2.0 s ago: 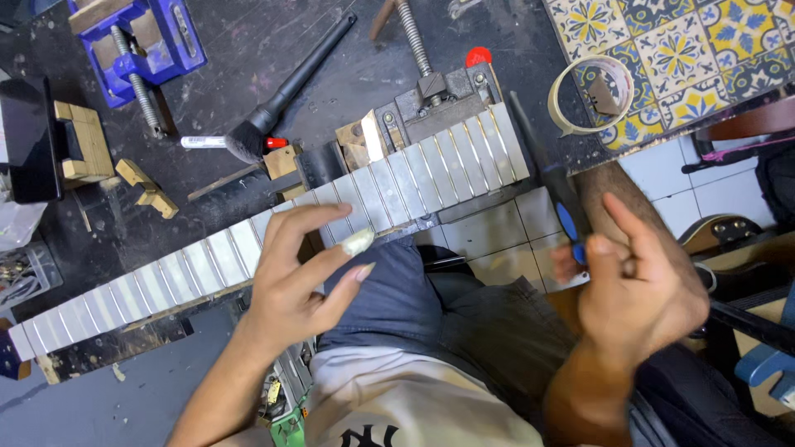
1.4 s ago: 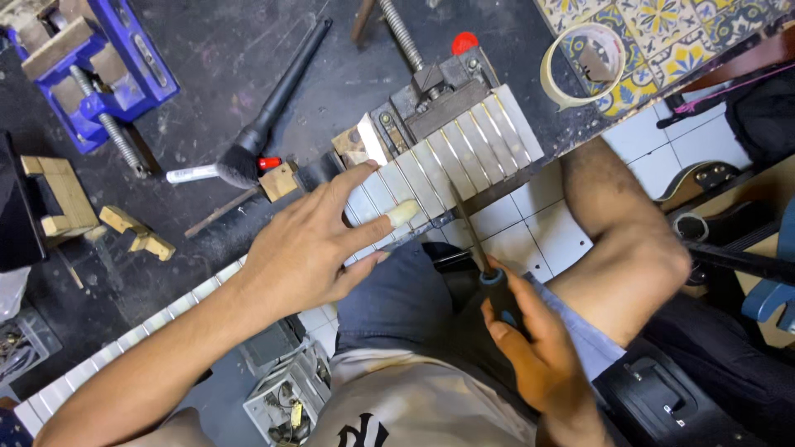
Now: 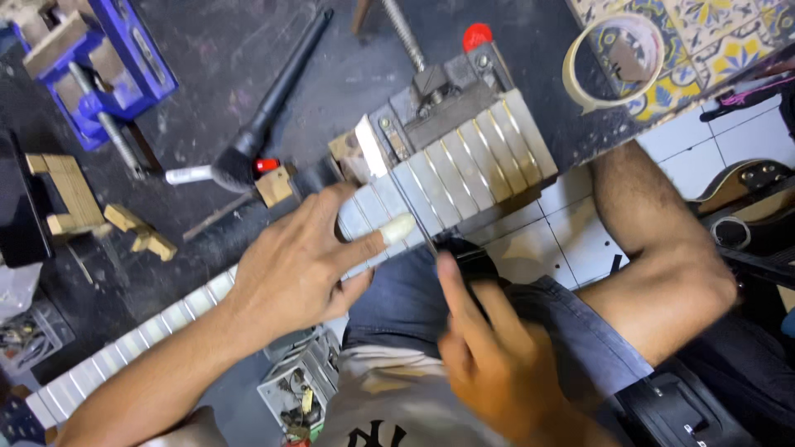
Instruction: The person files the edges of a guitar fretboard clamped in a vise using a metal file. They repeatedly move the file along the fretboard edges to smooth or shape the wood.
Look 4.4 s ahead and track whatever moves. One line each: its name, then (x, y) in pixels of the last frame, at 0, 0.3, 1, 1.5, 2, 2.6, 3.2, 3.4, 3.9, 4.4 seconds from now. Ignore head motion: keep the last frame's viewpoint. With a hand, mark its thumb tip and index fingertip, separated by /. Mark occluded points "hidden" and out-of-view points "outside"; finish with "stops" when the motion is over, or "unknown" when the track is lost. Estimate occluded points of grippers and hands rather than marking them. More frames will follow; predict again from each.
metal file with blue and black handle: (437, 255) (433, 240) (458, 290) (452, 279) (459, 287) (442, 262) (447, 276) (426, 235) (441, 267) (458, 290)
left hand: (370, 264)/(380, 234) (368, 260)/(394, 217) (369, 262)/(403, 215) (375, 261)/(376, 211) (368, 260)/(403, 222) (372, 262)/(398, 215) (369, 263)/(390, 211) stops
right hand: (465, 315)/(445, 263) (455, 298)/(430, 241) (478, 344)/(463, 297) (471, 325)/(458, 260) (491, 341)/(475, 280) (479, 323)/(448, 265) (483, 331)/(451, 279) (457, 294)/(427, 237) (467, 336)/(444, 276) (489, 343)/(464, 296)

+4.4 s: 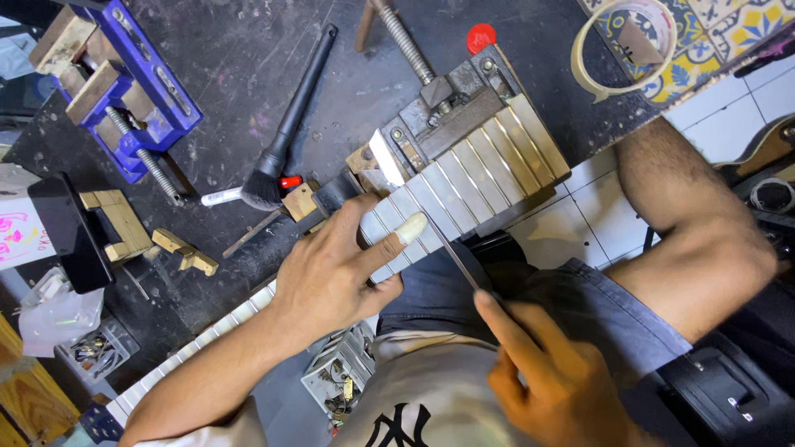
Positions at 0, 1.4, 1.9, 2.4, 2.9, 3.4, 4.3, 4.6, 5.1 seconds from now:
metal file with blue and black handle: (479, 292) (495, 312) (470, 269) (455, 249) (462, 266) (474, 292) (474, 286) (462, 273) (474, 287)
left hand: (397, 272)/(408, 224) (397, 267)/(409, 247) (396, 267)/(412, 254) (396, 269)/(414, 240) (396, 271)/(408, 252) (393, 271)/(404, 243) (394, 271)/(422, 248) (395, 267)/(418, 248) (392, 265)/(428, 245)
right hand: (514, 340)/(485, 298) (533, 361)/(502, 309) (502, 312)/(482, 258) (480, 287)/(458, 237) (490, 309)/(471, 259) (500, 334)/(478, 292) (496, 324)/(477, 273) (488, 313)/(470, 267) (502, 334)/(489, 283)

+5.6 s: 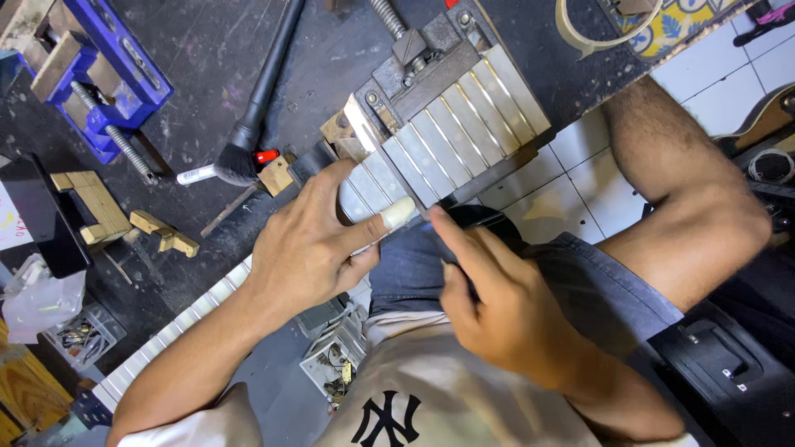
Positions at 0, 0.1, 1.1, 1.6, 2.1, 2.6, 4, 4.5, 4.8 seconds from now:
metal file with blue and black handle: (429, 222) (461, 264) (476, 287) (468, 272) (453, 244) (450, 248) (453, 248) (459, 241) (456, 250)
left hand: (376, 235)/(388, 208) (378, 234)/(389, 208) (380, 239)/(382, 220) (374, 238)/(390, 214) (378, 246)/(391, 215) stops
right hand: (454, 264)/(435, 209) (491, 307)/(469, 251) (506, 328)/(486, 279) (491, 310)/(473, 260) (484, 292)/(472, 230) (477, 295)/(467, 237) (476, 306)/(469, 238) (488, 302)/(477, 234) (482, 304)/(471, 246)

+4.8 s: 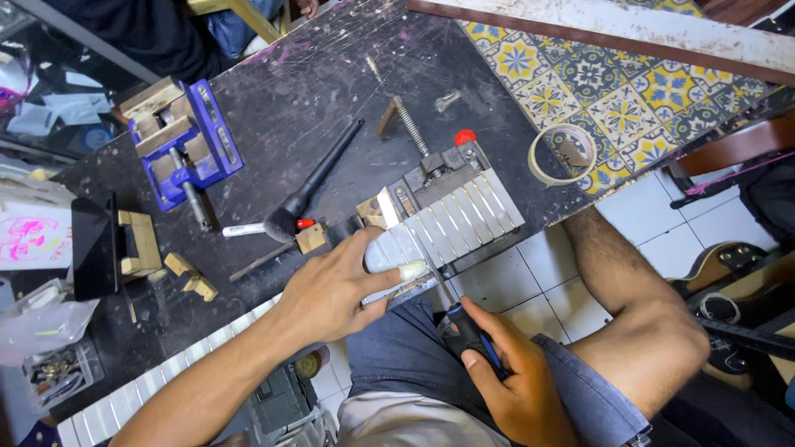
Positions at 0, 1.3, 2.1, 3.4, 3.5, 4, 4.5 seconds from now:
metal file with blue and black handle: (452, 304) (450, 306) (457, 322) (436, 288) (432, 277) (440, 286) (442, 293)
right hand: (471, 354)/(464, 303) (472, 358)/(461, 305) (473, 364)/(466, 315) (456, 333)/(443, 293) (450, 320)/(439, 276) (454, 330)/(445, 281) (454, 339)/(444, 285)

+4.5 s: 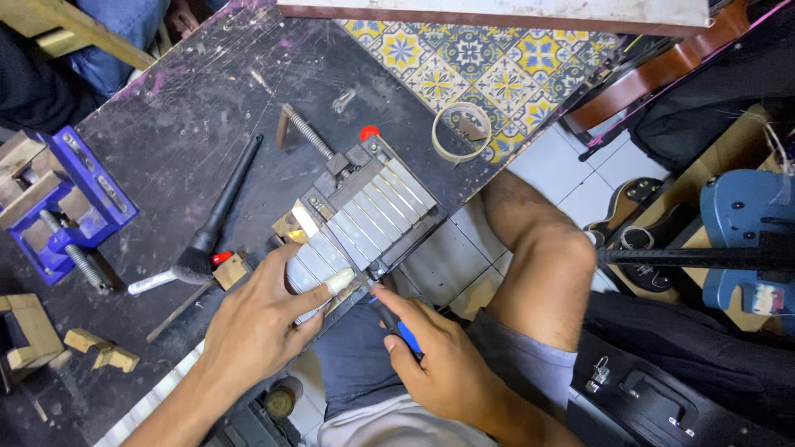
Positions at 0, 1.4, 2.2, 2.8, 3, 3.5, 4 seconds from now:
right hand: (396, 339)/(374, 287) (401, 335)/(384, 284) (401, 335)/(382, 285) (403, 336)/(382, 286) (403, 336)/(382, 285) (405, 338)/(383, 286) (409, 335)/(390, 281)

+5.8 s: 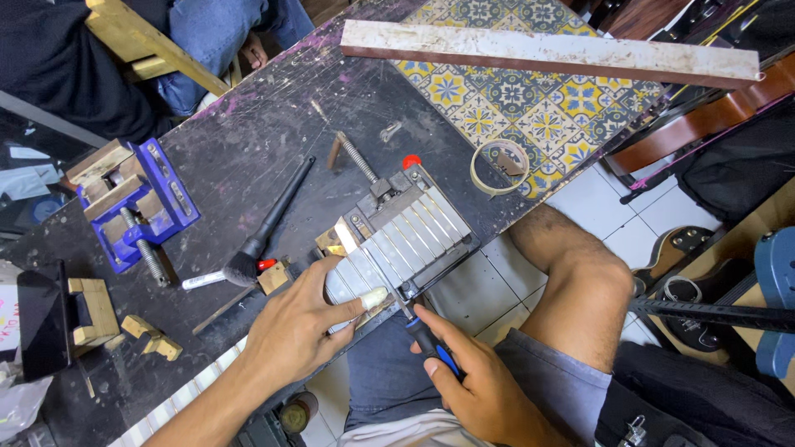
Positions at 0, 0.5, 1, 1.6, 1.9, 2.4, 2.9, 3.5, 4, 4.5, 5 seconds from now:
metal file with blue and black handle: (411, 319) (411, 319) (412, 320) (416, 320) (417, 319) (420, 319) (423, 320) (432, 341) (400, 301) (406, 306) (438, 353)
left hand: (355, 322)/(367, 300) (354, 325)/(363, 303) (355, 329)/(365, 308) (350, 328)/(374, 302) (353, 329)/(369, 310) (354, 326)/(371, 304) (353, 325)/(370, 305) (355, 324)/(368, 307) (354, 324)/(372, 293) (362, 323)/(376, 280) (362, 318)/(375, 297)
right hand: (432, 363)/(417, 308) (433, 362)/(416, 309) (435, 363)/(418, 309) (439, 363)/(422, 307) (441, 362)/(427, 308) (448, 360)/(431, 304) (449, 358)/(432, 308) (458, 383)/(442, 331) (424, 335)/(406, 292) (427, 348)/(409, 307) (460, 385)/(445, 347)

